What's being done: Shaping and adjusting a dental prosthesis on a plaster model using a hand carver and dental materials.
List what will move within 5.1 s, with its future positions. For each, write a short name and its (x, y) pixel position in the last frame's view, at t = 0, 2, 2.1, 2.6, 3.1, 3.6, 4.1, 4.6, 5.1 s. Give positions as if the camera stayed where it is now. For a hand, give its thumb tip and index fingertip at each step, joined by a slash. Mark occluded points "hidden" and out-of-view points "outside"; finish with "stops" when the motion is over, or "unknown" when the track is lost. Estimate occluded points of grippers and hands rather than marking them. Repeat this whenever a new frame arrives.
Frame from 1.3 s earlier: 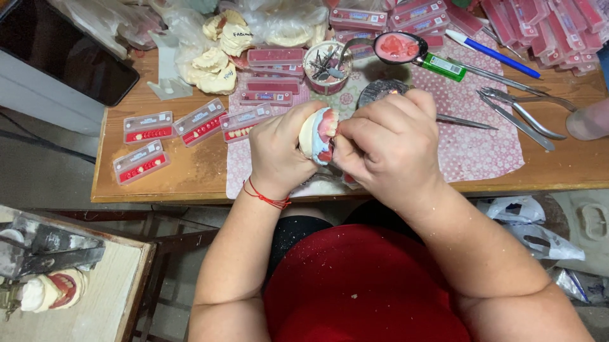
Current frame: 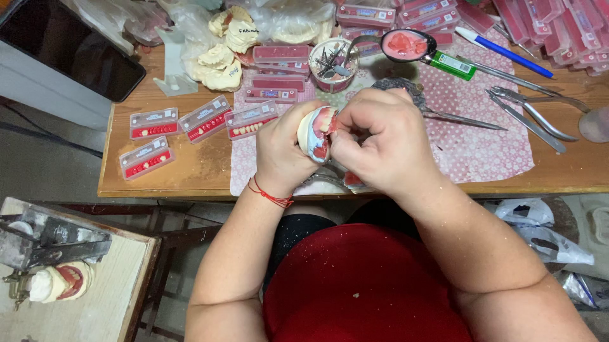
plaster dental models on metal articulator: (321, 143) (322, 139) (314, 134) (173, 184) (275, 176) (344, 153) (359, 163) (376, 170) (375, 172)
left hand: (335, 134)/(324, 108) (319, 117)/(300, 87) (310, 108)/(288, 86) (161, 151)/(114, 140) (274, 144)/(242, 119) (342, 129)/(324, 94) (358, 140)/(349, 105) (352, 134)/(351, 136) (347, 136)/(348, 137)

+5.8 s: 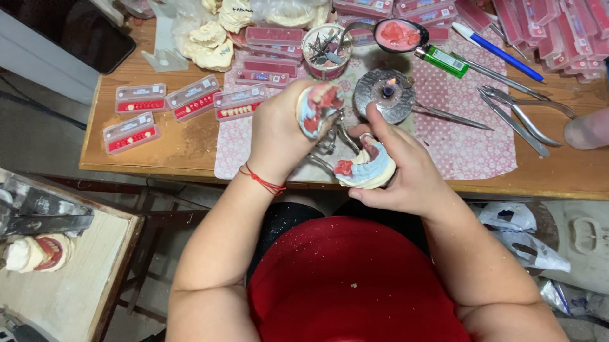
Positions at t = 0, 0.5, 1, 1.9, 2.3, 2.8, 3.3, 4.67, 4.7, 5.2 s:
plaster dental models on metal articulator: (341, 141) (338, 145) (368, 168) (376, 167) (377, 167) (364, 167) (361, 171) (360, 171) (360, 172) (346, 170)
left hand: (333, 117)/(324, 92) (344, 120)/(328, 88) (344, 130)/(343, 130) (380, 189)/(375, 127) (380, 190)/(371, 129) (365, 189)/(362, 136) (355, 192)/(362, 137) (356, 195)/(358, 136) (355, 195)/(357, 136) (345, 193)/(341, 136)
right hand: (350, 192)/(371, 107) (357, 213)/(371, 113) (374, 216)/(370, 122) (375, 216)/(382, 122) (376, 217)/(382, 123) (364, 213)/(379, 127) (358, 203)/(377, 132) (363, 195)/(372, 130) (363, 195)/(371, 130) (357, 191)/(363, 126)

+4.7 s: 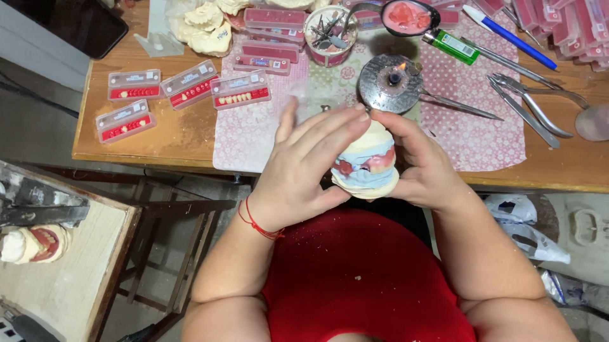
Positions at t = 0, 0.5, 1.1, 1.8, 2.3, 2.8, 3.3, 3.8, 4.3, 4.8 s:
plaster dental models on metal articulator: (366, 160) (351, 158) (317, 124) (306, 120) stops
clear tooth case with red insert: (190, 84) (190, 84) (190, 84) (190, 84) (175, 80) (197, 131) (209, 120) (199, 130) (304, 242) hidden
left hand: (361, 185)/(365, 122) (350, 182)/(347, 121) (315, 159)/(305, 88) (126, 128)/(124, 119) (167, 103)/(147, 58) (183, 141)/(181, 130) (195, 140)/(198, 141) (188, 143)/(185, 142) (160, 195)/(159, 189) (250, 236)/(258, 225)
right hand: (368, 185)/(377, 116) (361, 180)/(368, 111) (339, 153)/(353, 90) (222, 204)/(225, 190) (189, 189)/(214, 141) (203, 203)/(219, 159) (207, 202)/(211, 152) (207, 199)/(214, 152) (325, 241)/(309, 234) (425, 240)/(430, 229)

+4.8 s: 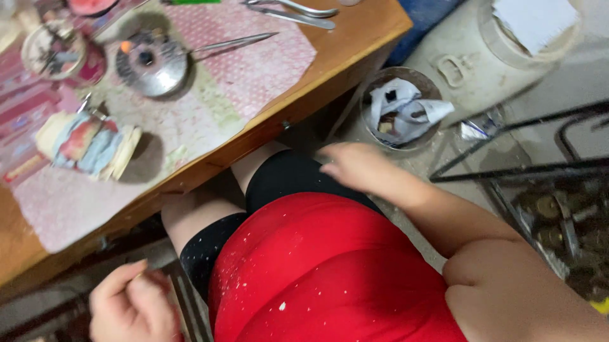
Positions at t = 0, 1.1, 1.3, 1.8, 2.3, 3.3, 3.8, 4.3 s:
black corded rotary handpiece: outside outside outside outside (51, 337) (109, 339) (120, 325) (125, 320)
left hand: (140, 280)/(145, 264) outside outside outside outside outside outside outside
right hand: (327, 172)/(327, 160) outside outside outside outside outside outside outside

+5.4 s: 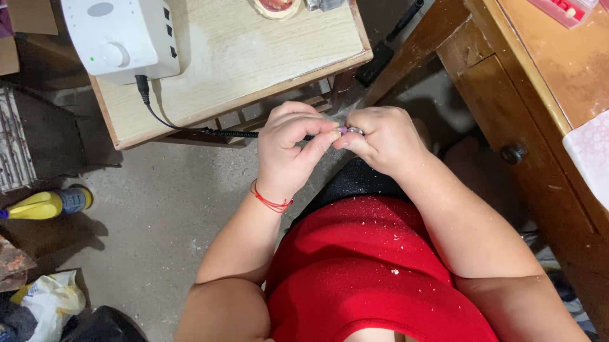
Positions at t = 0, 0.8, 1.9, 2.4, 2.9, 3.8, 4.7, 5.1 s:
black corded rotary handpiece: (355, 131) (354, 132) (359, 133) (360, 134) (386, 120) (366, 119) (386, 145) (384, 176)
left hand: (335, 129)/(332, 127) (335, 128)/(333, 127) (340, 131)/(336, 130) (342, 130)/(340, 127) (337, 127)/(336, 124) (333, 130)/(336, 125) (180, 65)/(187, 61) (327, 161)/(329, 153)
right hand: (334, 139)/(351, 134) (335, 135)/(349, 143) (334, 141)/(354, 134) (334, 139)/(346, 142) (345, 128)/(342, 129) (348, 125)/(353, 118) (349, 128)/(364, 103) (352, 115)/(373, 90)

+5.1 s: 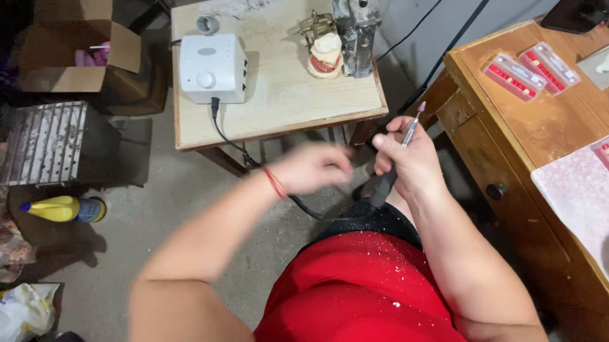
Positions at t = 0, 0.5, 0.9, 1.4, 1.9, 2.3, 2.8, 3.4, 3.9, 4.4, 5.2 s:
black corded rotary handpiece: (396, 159) (270, 97) (281, 107) (343, 112) (343, 112) (343, 112) hidden hidden hidden hidden hidden
left hand: (348, 177)/(350, 172) (284, 121)/(281, 119) (280, 128)/(274, 123) (543, 128)/(507, 135) (589, 124)/(598, 117) outside outside outside outside outside outside
right hand: (372, 141)/(388, 127) (386, 160)/(374, 138) (548, 297)/(538, 275) outside outside outside outside outside outside outside outside

